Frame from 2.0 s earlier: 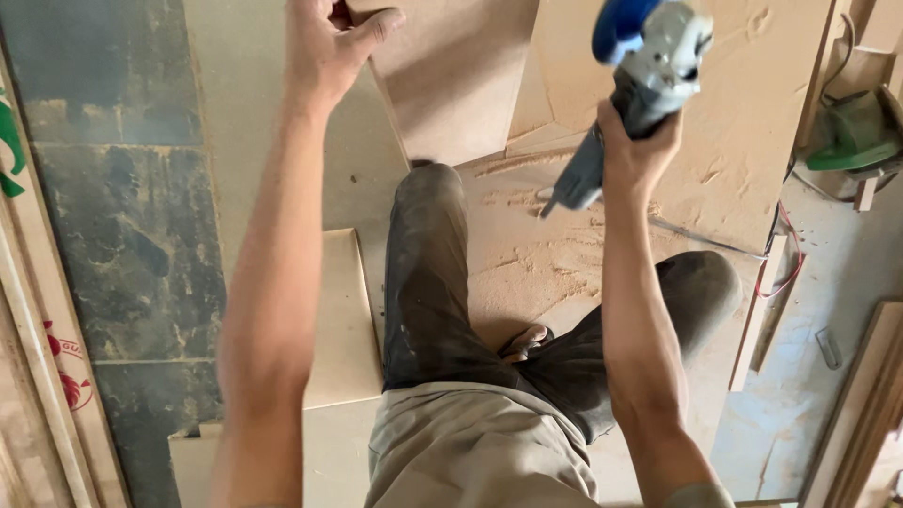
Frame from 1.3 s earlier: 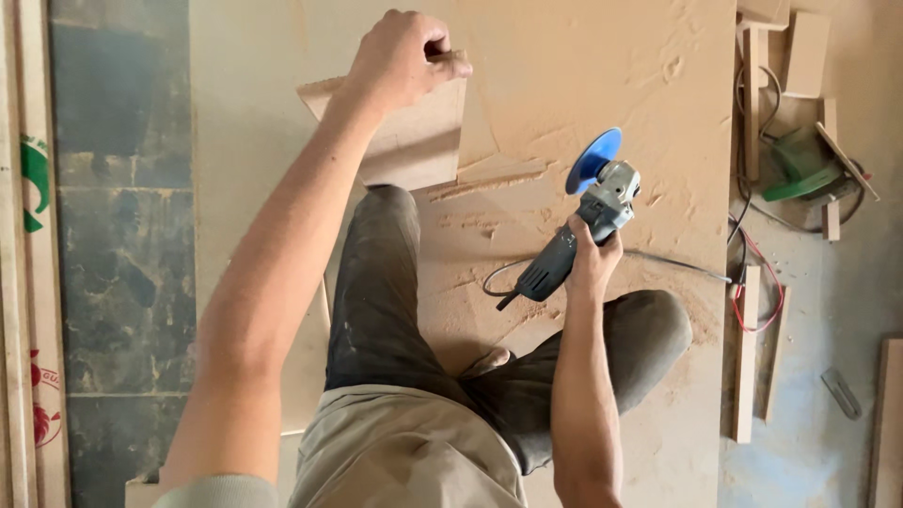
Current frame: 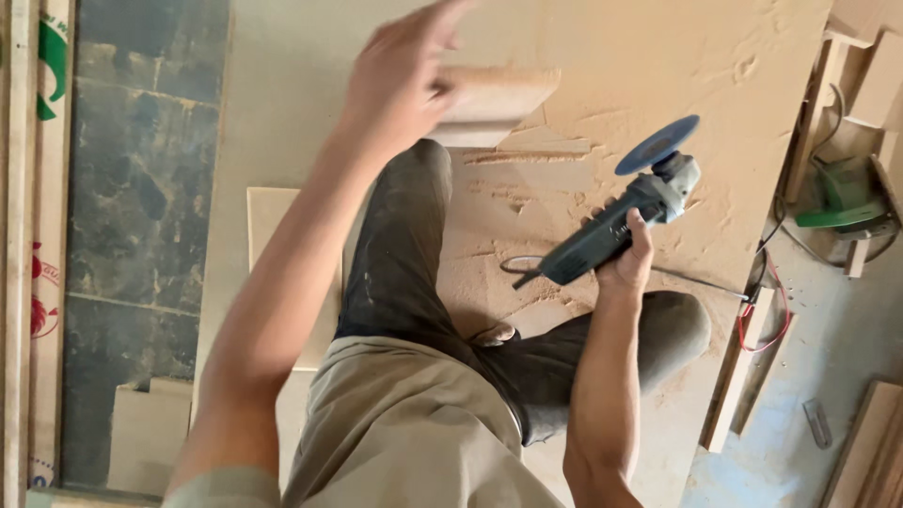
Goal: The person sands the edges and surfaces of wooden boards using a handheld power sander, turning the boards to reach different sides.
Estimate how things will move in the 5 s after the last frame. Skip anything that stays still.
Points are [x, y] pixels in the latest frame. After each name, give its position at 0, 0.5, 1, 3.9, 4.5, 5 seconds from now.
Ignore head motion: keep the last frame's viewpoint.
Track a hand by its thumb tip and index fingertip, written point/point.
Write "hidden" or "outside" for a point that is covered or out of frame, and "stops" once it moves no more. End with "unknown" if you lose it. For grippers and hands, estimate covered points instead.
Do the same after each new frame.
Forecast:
power sander with blue disc: [628, 214] [668, 158] [531, 220] [596, 214] [607, 210] [634, 177]
rectangular wooden board: [480, 102] [457, 164] [452, 156] hidden hidden [463, 79]
left hand: [460, 87]/[459, 3] [401, 193]/[418, 164] [395, 198]/[418, 172] unknown
right hand: [634, 216]/[626, 202] [655, 193]/[662, 163] [531, 260]/[545, 219] [584, 208]/[587, 207] [609, 210]/[600, 203] [671, 166]/[631, 159]

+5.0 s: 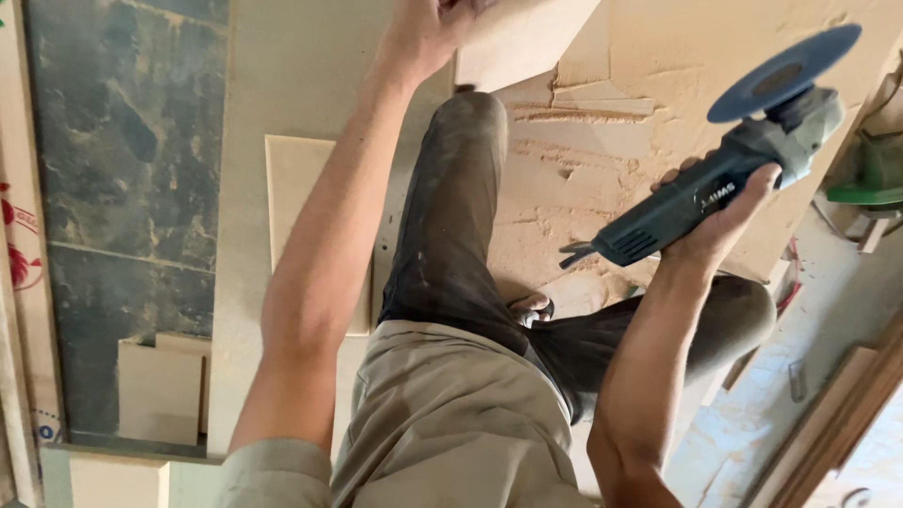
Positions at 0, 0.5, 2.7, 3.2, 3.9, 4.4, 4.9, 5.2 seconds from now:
power sander with blue disc: [722, 176] [623, 63] [702, 209] [715, 219] [731, 201] [693, 183] [597, 100] [497, 66]
rectangular wooden board: [519, 35] [493, 50] hidden hidden [545, 44] [547, 54] [541, 50] [573, 47]
right hand: [778, 173]/[718, 153] [584, 101]/[647, 58] [725, 191]/[706, 188] [734, 205]/[716, 199] [755, 194]/[722, 184] [729, 172]/[696, 166] [563, 122]/[594, 104] [489, 97]/[532, 66]

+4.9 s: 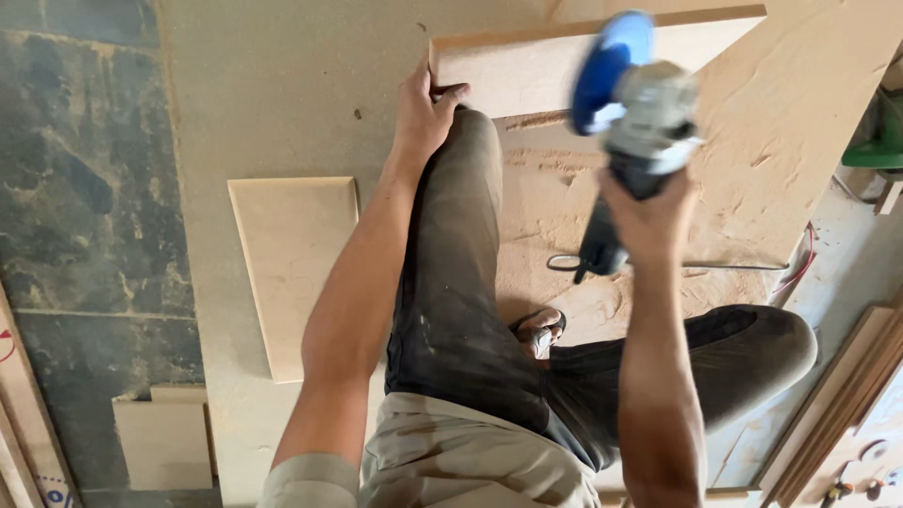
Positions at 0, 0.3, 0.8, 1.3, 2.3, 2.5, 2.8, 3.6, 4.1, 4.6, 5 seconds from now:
power sander with blue disc: [642, 148] [525, 115] [547, 106] [723, 113] [574, 109] [514, 97] [517, 96] [827, 105] [642, 84] [511, 86] [628, 70]
rectangular wooden board: [564, 68] [602, 64] [600, 63] [569, 70] [607, 60] [598, 62] [590, 66] [572, 68] [546, 66] [588, 57] [534, 61]
right hand: [602, 174]/[636, 149] [516, 152]/[567, 115] [539, 150]/[589, 113] [684, 137]/[735, 102] [551, 138]/[605, 100] [506, 137]/[555, 98] [513, 143]/[558, 102] [778, 117]/[817, 99] [611, 118]/[659, 86] [499, 123]/[549, 91] [600, 108]/[648, 71]

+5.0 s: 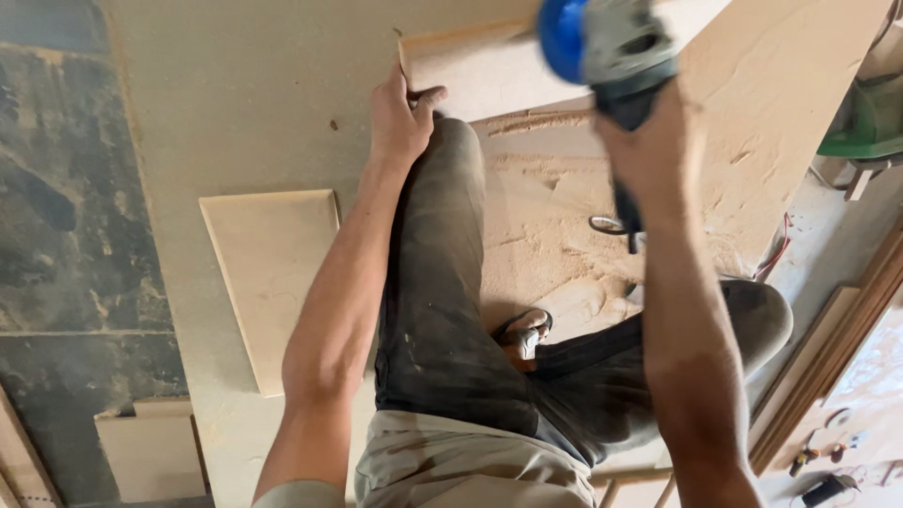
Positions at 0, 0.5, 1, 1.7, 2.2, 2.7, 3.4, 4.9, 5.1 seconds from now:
power sander with blue disc: [628, 78] [516, 111] [595, 105] [658, 103] [694, 108] [613, 105] [628, 102] [764, 110] [715, 103]
rectangular wooden board: [529, 63] [593, 66] [614, 53] [551, 75] [557, 72] [555, 68] [535, 76] [572, 80] [575, 80]
left hand: [441, 89]/[423, 63] [448, 105]/[438, 79] [454, 97]/[437, 75] [456, 95]/[438, 75] [453, 98]/[432, 73] [455, 93]/[435, 81] [452, 98]/[435, 77] [458, 102]/[439, 90] [461, 103]/[445, 88]
right hand: [599, 116]/[648, 78] [512, 153]/[559, 118] [576, 144]/[623, 109] [623, 136]/[671, 100] [658, 135]/[706, 104] [584, 141]/[632, 102] [601, 145]/[650, 90] [714, 139]/[763, 109] [677, 140]/[729, 97]

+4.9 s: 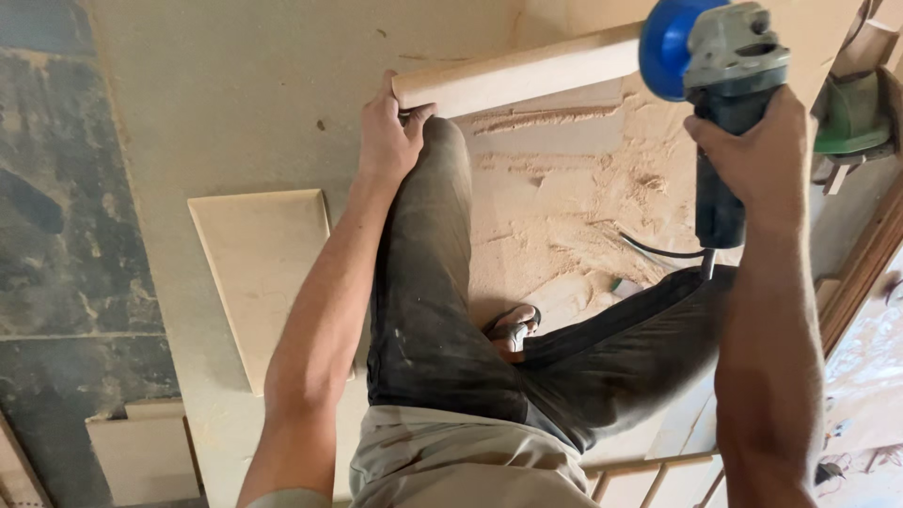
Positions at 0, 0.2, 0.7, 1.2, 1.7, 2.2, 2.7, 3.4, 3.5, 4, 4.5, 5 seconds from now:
power sander with blue disc: [731, 99] [682, 93] [477, 116] [723, 96] [597, 109] [544, 113] [799, 97] [665, 114] [699, 128] [645, 138] [553, 130] [719, 116]
rectangular wooden board: [543, 73] [546, 73] [560, 66] [551, 76] [551, 73] [586, 64] [545, 72] [504, 67] [488, 78] [478, 76] [466, 79] [481, 75]
left hand: [432, 99]/[413, 87] [435, 99]/[418, 84] [426, 115]/[416, 93] [430, 106]/[410, 98] [439, 107]/[419, 87] [432, 110]/[418, 89] [428, 94]/[417, 67] [388, 77]/[372, 61] [362, 86]/[346, 68] [389, 95]/[371, 61] [388, 104]/[379, 74] [391, 105]/[375, 79]
right hand: [684, 129]/[730, 98] [648, 131]/[696, 87] [481, 169]/[521, 115] [685, 128]/[730, 95] [580, 158]/[614, 95] [539, 161]/[571, 105] [756, 132]/[793, 109] [667, 118]/[653, 111] [689, 128]/[679, 118] [611, 175]/[657, 136] [543, 174]/[594, 139] [670, 139]/[715, 112]

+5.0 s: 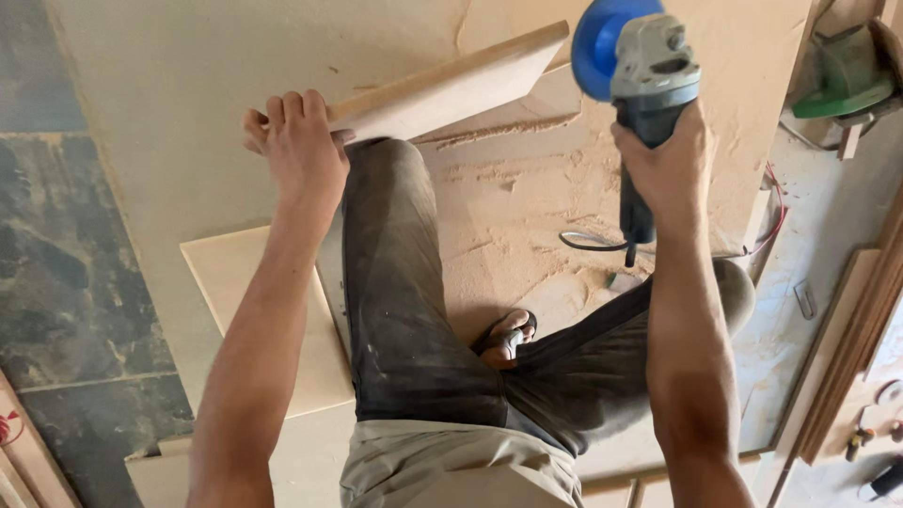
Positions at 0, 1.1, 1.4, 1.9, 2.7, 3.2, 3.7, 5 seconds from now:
power sander with blue disc: [652, 102] [605, 107] [464, 149] [667, 91] [672, 83] [655, 133] [540, 99] [585, 36]
rectangular wooden board: [423, 96] [427, 100] [409, 101] [423, 101] [434, 98] [435, 84] [432, 69] [438, 73]
left hand: [344, 134]/[322, 113] [341, 140]/[320, 118] [343, 143]/[322, 121] [349, 142]/[324, 122] [356, 143]/[330, 126] [343, 100]/[317, 76] [327, 106]/[315, 90] [344, 122]/[327, 102]
right hand: [608, 130]/[649, 98] [575, 141]/[621, 108] [481, 195]/[514, 147] [625, 125]/[672, 88] [641, 120]/[691, 75] [630, 145]/[641, 131] [511, 126]/[536, 97] [561, 71]/[596, 28]

